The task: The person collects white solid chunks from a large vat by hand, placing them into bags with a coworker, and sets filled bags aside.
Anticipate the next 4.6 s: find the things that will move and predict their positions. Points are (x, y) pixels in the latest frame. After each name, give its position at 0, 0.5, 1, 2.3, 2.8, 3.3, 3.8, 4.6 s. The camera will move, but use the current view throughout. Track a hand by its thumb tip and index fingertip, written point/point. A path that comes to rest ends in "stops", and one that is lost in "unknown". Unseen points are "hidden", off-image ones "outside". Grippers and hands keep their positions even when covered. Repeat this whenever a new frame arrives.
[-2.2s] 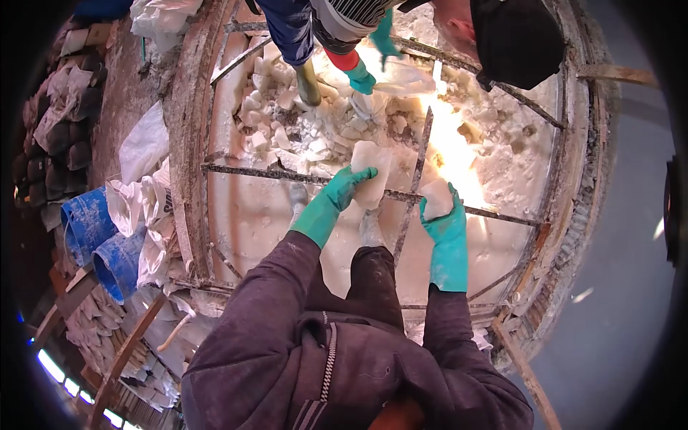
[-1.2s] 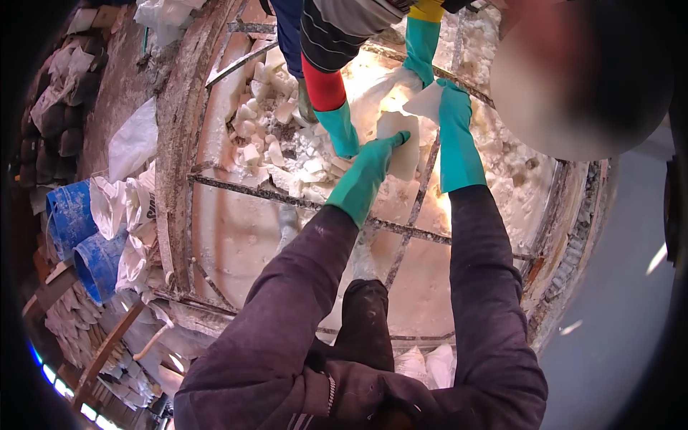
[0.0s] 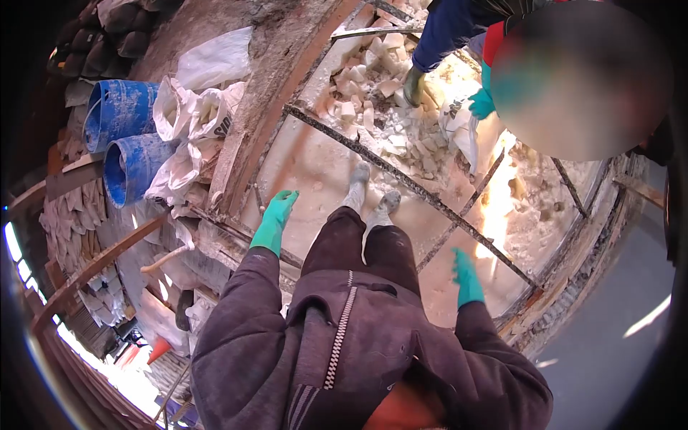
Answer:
blocky white chunk: hidden hidden hidden (385, 100) (505, 134) hidden hidden hidden
left hand: (297, 193)/(291, 194) (313, 132)/(301, 115) (350, 112)/(355, 94) (385, 93)/(388, 91) (505, 139)/(502, 117) (435, 158)/(434, 148) (348, 86)/(343, 87) (351, 94)/(347, 98)
right hand: (457, 250)/(454, 253) (417, 173)/(418, 169) (375, 84)/(383, 77) (399, 108)/(393, 107) (511, 150)/(504, 138) (464, 165)/(459, 163) (378, 102)/(377, 106) (368, 98)/(371, 103)

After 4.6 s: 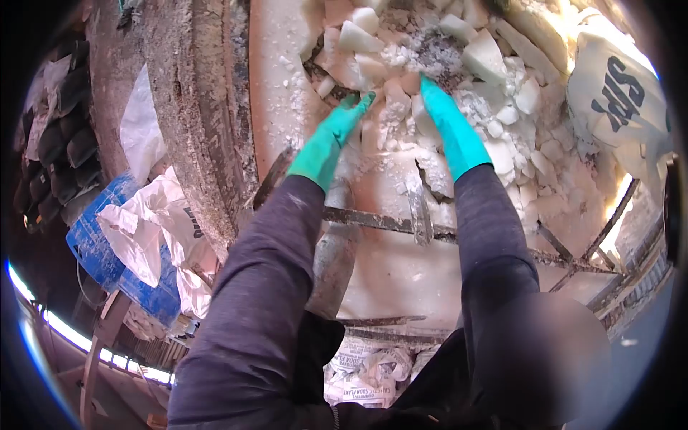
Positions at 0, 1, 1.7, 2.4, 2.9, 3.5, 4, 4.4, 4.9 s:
handful of white chunks: (396, 110) (436, 119) hidden hidden hidden hidden hidden hidden hidden
long white chunk: hidden hidden hidden (411, 171) (411, 171) (449, 142) (544, 189) hidden hidden
left hand: (369, 92)/(363, 93) (416, 98)/(422, 96) unknown
right hand: (412, 85)/(419, 87) (465, 100)/(445, 114) unknown

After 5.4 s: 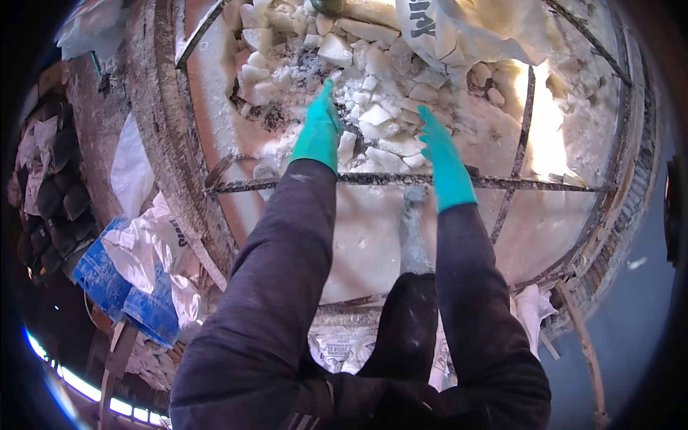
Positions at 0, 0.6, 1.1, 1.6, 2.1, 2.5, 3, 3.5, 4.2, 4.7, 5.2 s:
small handful of white chunks: (377, 121) (365, 126) (358, 128) (426, 105) hidden hidden hidden hidden hidden hidden hidden
bunch of flat white chunks: (393, 154) (393, 154) (393, 154) (393, 154) (393, 154) (393, 154) (397, 143) (398, 147) (374, 138) (373, 137) (382, 95)
left hand: (328, 86)/(333, 104) (340, 107)/(348, 126) (341, 109)/(350, 128) (416, 83)/(423, 86) (427, 57)/(415, 53) (363, 112)/(366, 119) (372, 121)/(377, 126) (368, 130)/(373, 140) (345, 115)/(356, 126) (357, 115)/(369, 127) (397, 107)/(390, 110)
right hand: (426, 114)/(419, 117) (374, 105)/(378, 110) (362, 108)/(367, 116) (438, 84)/(436, 84) (535, 61)/(525, 60) (408, 136)/(415, 136) (397, 120)/(398, 128) (413, 132)/(415, 132) (386, 121)/(382, 123) (384, 118)/(378, 120) (384, 118)/(361, 121)

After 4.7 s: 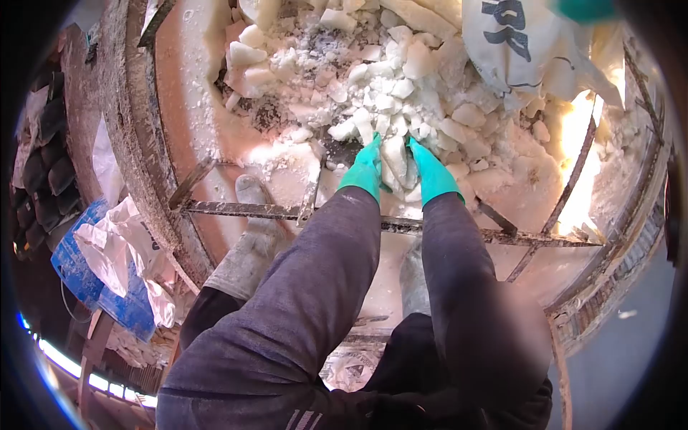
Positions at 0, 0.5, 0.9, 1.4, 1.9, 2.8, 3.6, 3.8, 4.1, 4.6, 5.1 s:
white sack with black lettering: (537, 48) (537, 48) (537, 48) (537, 48) (537, 48) (537, 48) (542, 14) (546, 41) (583, 41) hidden outside
bunch of flat white chunks: (394, 160) (435, 121) hidden hidden hidden hidden hidden hidden hidden hidden hidden
left hand: (380, 130)/(392, 146) (454, 148)/(438, 145) unknown
right hand: (415, 140)/(405, 139) (427, 155)/(391, 149) unknown

